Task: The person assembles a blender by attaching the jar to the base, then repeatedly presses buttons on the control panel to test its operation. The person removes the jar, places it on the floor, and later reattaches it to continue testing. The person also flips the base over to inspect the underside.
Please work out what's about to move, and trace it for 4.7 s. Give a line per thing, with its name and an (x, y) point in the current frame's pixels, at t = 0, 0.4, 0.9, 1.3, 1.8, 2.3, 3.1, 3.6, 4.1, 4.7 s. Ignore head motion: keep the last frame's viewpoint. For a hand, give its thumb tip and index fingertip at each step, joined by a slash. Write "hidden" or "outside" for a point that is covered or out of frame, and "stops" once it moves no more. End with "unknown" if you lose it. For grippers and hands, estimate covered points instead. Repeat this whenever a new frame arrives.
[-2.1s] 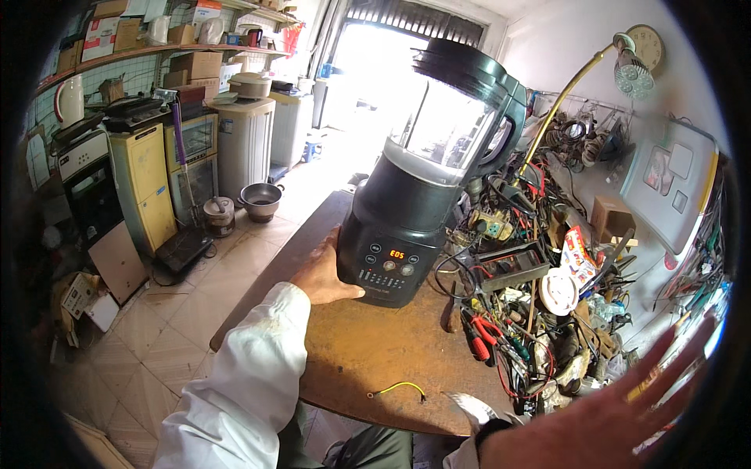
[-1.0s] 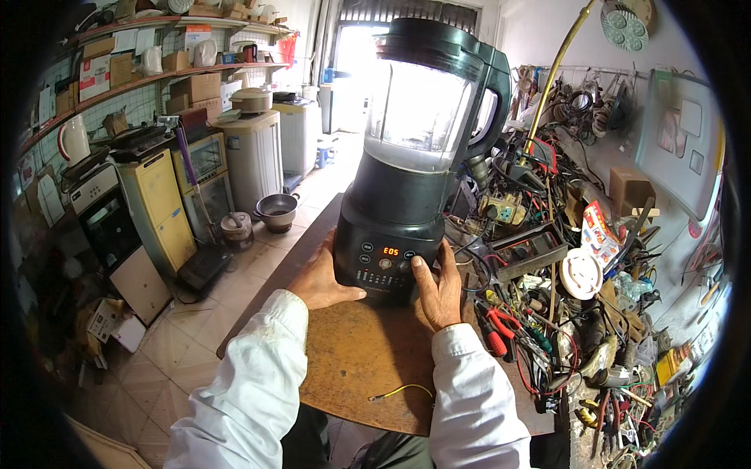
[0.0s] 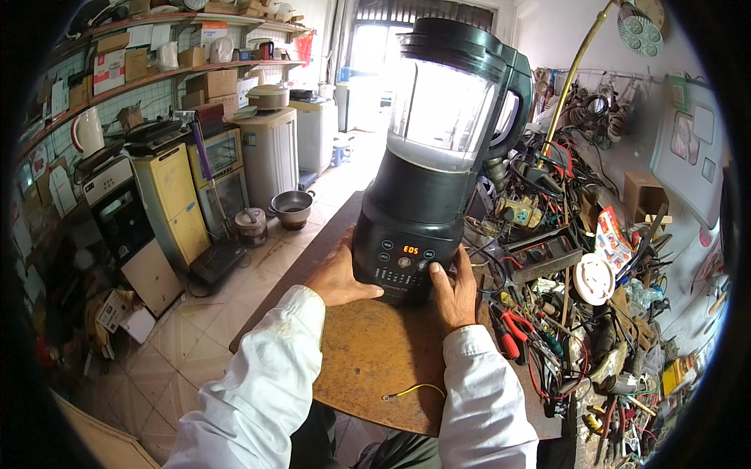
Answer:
right hand: (429, 264)/(454, 240) (416, 277)/(453, 239) (408, 284)/(451, 239) (407, 286)/(452, 240) (404, 295)/(451, 239) stops

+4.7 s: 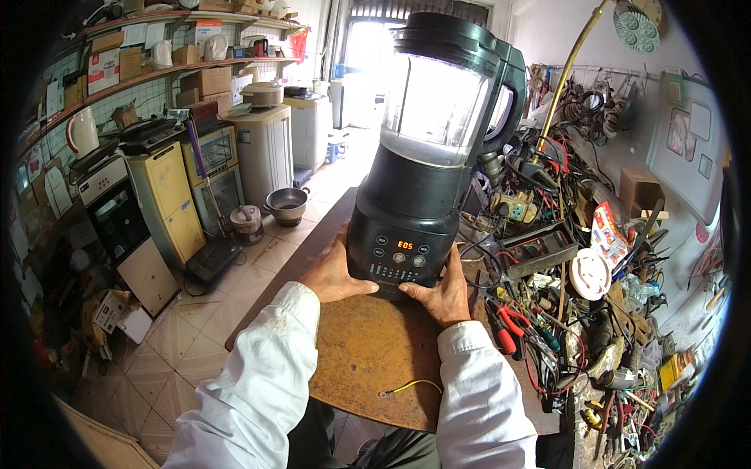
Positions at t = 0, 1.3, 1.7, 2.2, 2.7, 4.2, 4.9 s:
right hand: (398, 289)/(446, 234) (398, 290)/(442, 234) (399, 287)/(443, 235) (397, 289)/(441, 237) (398, 289)/(440, 239) (423, 252)/(448, 227) (412, 268)/(450, 230)

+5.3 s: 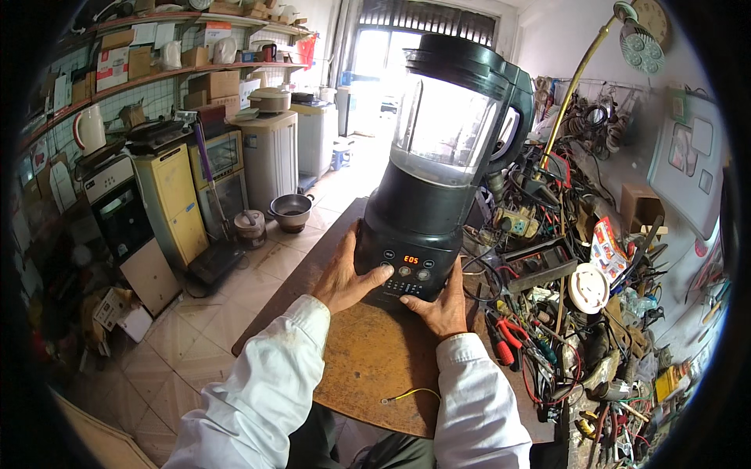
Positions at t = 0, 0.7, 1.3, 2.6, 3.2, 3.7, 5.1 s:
left hand: (390, 271)/(359, 224) (387, 255)/(361, 217) (385, 267)/(360, 217) (372, 253)/(360, 216) stops
right hand: (401, 301)/(451, 250) (398, 301)/(451, 249) (399, 300)/(452, 249) (398, 303)/(449, 247) (400, 300)/(450, 247) (412, 287)/(452, 247) (423, 275)/(448, 248)

